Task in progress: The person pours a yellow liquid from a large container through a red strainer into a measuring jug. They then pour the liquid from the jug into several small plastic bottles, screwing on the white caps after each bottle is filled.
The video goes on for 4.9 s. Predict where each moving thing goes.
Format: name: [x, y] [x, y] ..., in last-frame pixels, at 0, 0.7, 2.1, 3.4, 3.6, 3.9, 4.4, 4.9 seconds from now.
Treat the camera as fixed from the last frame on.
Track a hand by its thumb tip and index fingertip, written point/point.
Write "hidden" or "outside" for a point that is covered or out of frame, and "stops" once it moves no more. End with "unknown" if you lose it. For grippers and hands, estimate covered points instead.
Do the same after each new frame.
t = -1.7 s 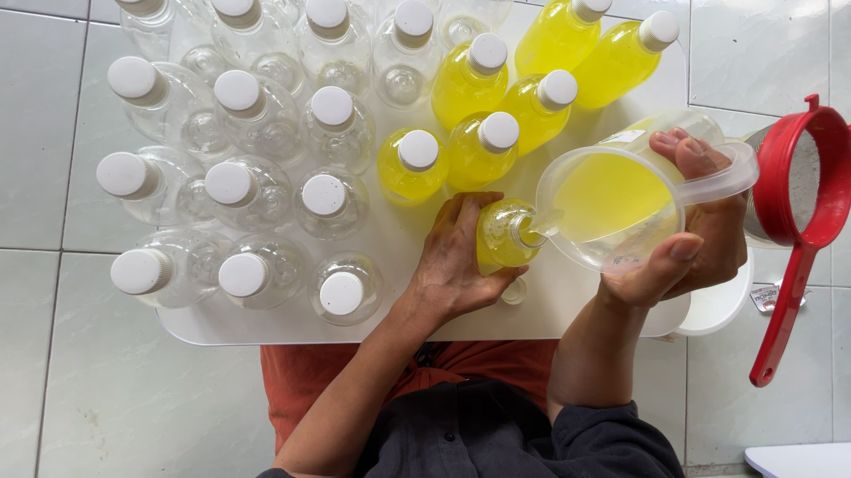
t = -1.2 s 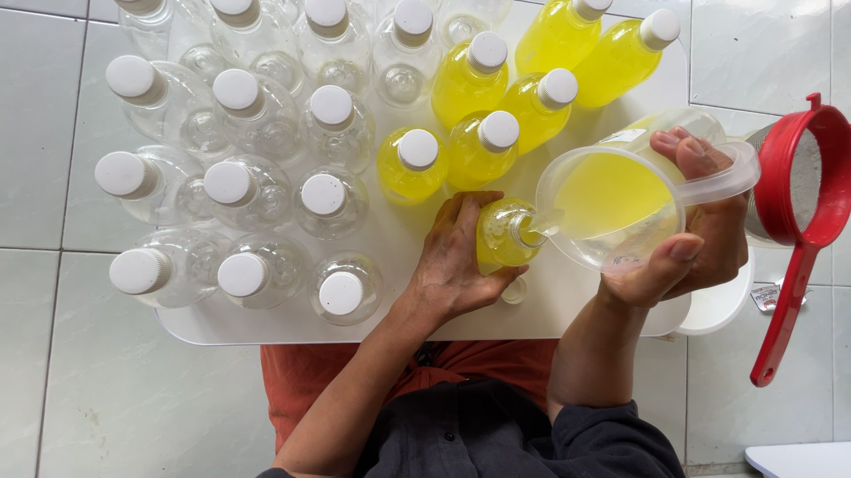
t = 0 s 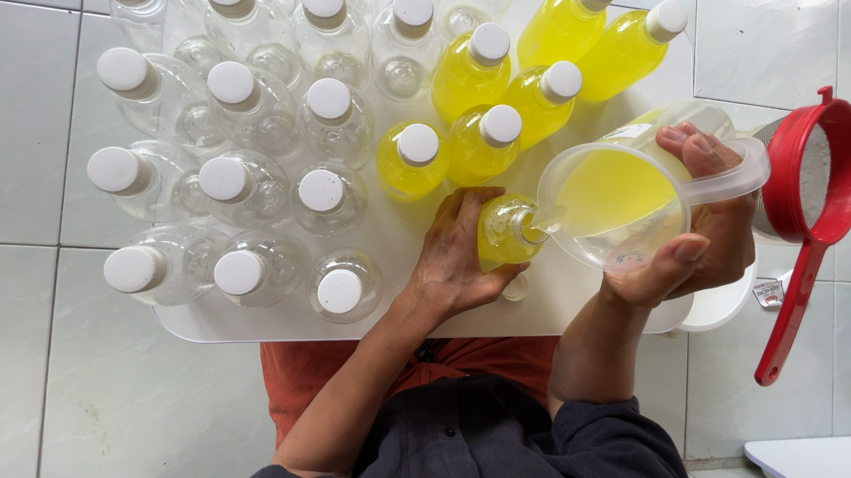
right hand: [693, 245]/[686, 143] [696, 252]/[693, 149] [693, 254]/[686, 152] [685, 258]/[676, 154] [683, 258]/[677, 155] [685, 259]/[676, 159] [685, 263]/[679, 159] [678, 260]/[670, 160]

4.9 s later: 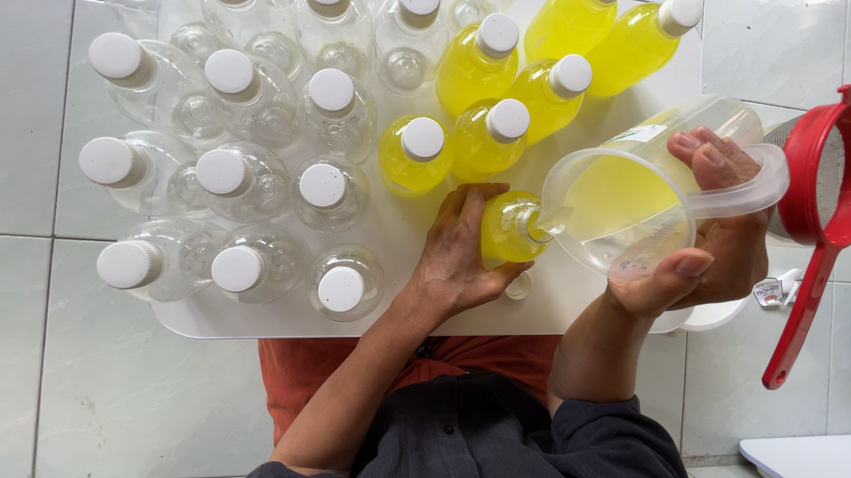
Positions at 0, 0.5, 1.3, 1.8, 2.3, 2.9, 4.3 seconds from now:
clear plastic measuring jug: [644, 195] [643, 195] [625, 184] [630, 180] [643, 194] stops
plastic bottle of yellow liquid: [513, 227] [513, 227] [511, 228] [510, 235] [507, 242] [506, 239] [480, 242]
left hand: [525, 263]/[503, 191] [524, 262]/[501, 190] [532, 261]/[510, 182] [528, 269]/[509, 191] [531, 274]/[509, 197] [531, 274]/[508, 202] [511, 277]/[493, 205]
right hand: [694, 261]/[686, 156] [694, 261]/[686, 155] [670, 174]/[707, 167] [740, 189]/[692, 158] [586, 272]/[641, 238] [507, 306]/[541, 281] [492, 258]/[496, 202]

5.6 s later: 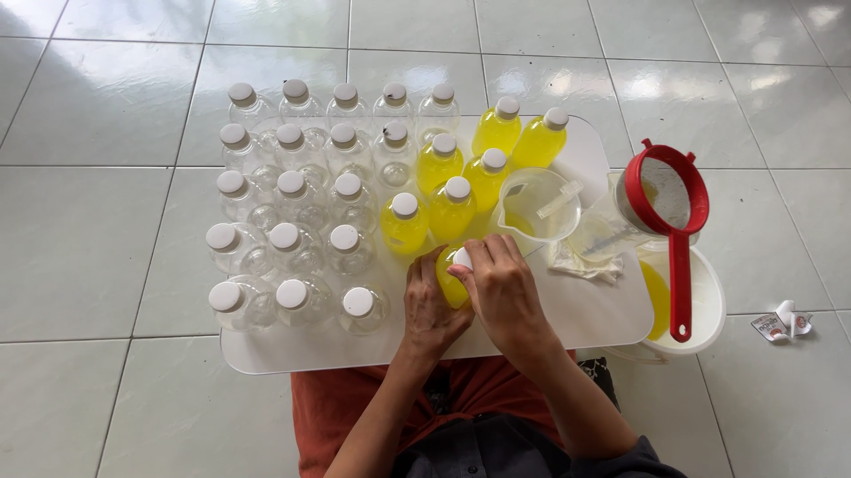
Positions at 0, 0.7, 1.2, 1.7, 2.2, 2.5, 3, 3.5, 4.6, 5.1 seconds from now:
white screw cap: [463, 259] [450, 260] [451, 262] [452, 264] [454, 259] [447, 252] [447, 246] [458, 248] stops
empty clear bottle with white cap: [362, 308] [362, 308] [362, 308] [362, 308] [362, 308] [362, 308] [362, 308] [362, 308] [510, 292] [497, 281]
left hand: [483, 289]/[447, 248] [480, 292]/[445, 249] [480, 293]/[445, 249] [477, 293]/[444, 248] [475, 289]/[438, 245] [471, 285]/[428, 245] [461, 285]/[425, 253] [433, 298]/[423, 272] [536, 357]/[542, 338] [511, 322]/[493, 298]
right hand: [448, 265]/[463, 242] [461, 274]/[443, 260] [459, 278]/[440, 268] [447, 281]/[442, 257] [446, 270]/[447, 244] [443, 264]/[439, 239] [449, 261]/[439, 233] [376, 309]/[365, 276] [516, 302]/[520, 267] [506, 292]/[504, 254]

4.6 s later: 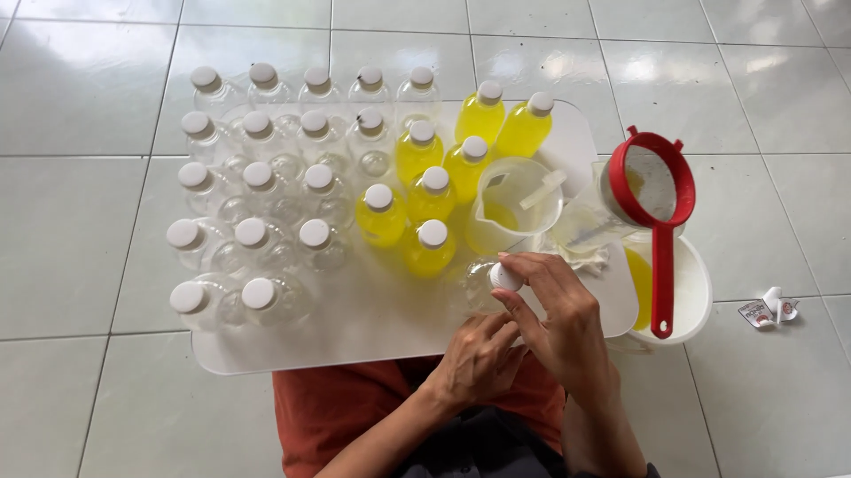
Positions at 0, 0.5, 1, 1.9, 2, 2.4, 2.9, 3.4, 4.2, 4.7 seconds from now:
empty clear bottle with white cap: [492, 283] [481, 271] stops
capped bottle of yellow liquid: [480, 116] [480, 116] [480, 116] [499, 150] [501, 154] [510, 151] [521, 148] [529, 150] [524, 103] [524, 103]
capped bottle of yellow liquid: [525, 127] [525, 127] [525, 127] [525, 127] [537, 142] [529, 143] [554, 127] [563, 122] [562, 99] [562, 99]
capped bottle of yellow liquid: [467, 166] [467, 166] [467, 166] [467, 166] [467, 166] [467, 166] [467, 166] [467, 166] [467, 173] [481, 128]
left hand: [519, 348]/[525, 330] [494, 313]/[474, 289] [489, 303]/[488, 269] [520, 121]/[517, 119] [506, 135]/[504, 131] [500, 140]/[499, 135] [531, 121]/[532, 118] [539, 135]/[535, 122] [434, 161]/[431, 155] [453, 153]/[448, 151]
right hand: [496, 295]/[500, 259] [488, 284]/[486, 245] [494, 299]/[488, 254] [555, 120]/[552, 101] [555, 130]/[549, 108] [540, 146]/[533, 126] [568, 125]/[558, 107] [574, 125]/[572, 104] [474, 173]/[468, 162] [488, 118]/[482, 115]

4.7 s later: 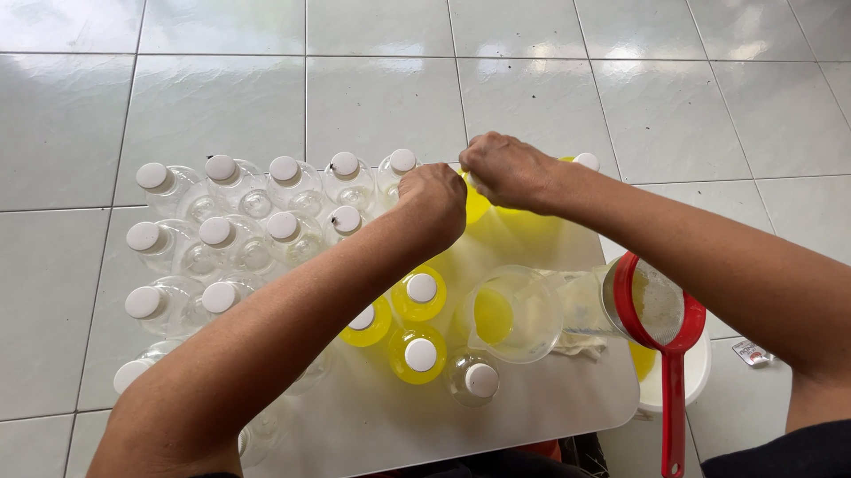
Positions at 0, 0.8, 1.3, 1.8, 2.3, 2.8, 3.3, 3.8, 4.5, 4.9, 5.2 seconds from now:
capped bottle of yellow liquid: hidden [452, 249] [511, 222] [568, 227] [561, 225] [569, 219] [575, 248] stops
capped bottle of yellow liquid: [418, 293] [418, 293] [422, 309] [456, 260] [494, 251] [524, 235] [533, 232] stops
capped bottle of yellow liquid: [364, 320] [364, 320] [364, 320] [364, 320] [364, 320] [364, 320] [364, 320] [364, 320] [437, 254] [477, 256] [480, 245]
left hand: [442, 213]/[436, 207] [432, 277]/[431, 238] [433, 277]/[432, 259] [455, 240]/[455, 228] [498, 222]/[498, 214] [530, 211]/[533, 200] [501, 224]/[500, 207] [329, 266]/[334, 261] [402, 260]/[403, 243] [435, 273]/[449, 256] [424, 323]/[424, 309]
right hand: [481, 182]/[474, 177] [441, 233]/[435, 213] [523, 212]/[507, 186] [576, 226]/[561, 201] [577, 232]/[567, 205] [584, 225]/[563, 200] [568, 211]/[569, 192] [376, 320]/[383, 290] [444, 249]/[438, 226] [493, 240]/[476, 219] [484, 204]/[463, 168]

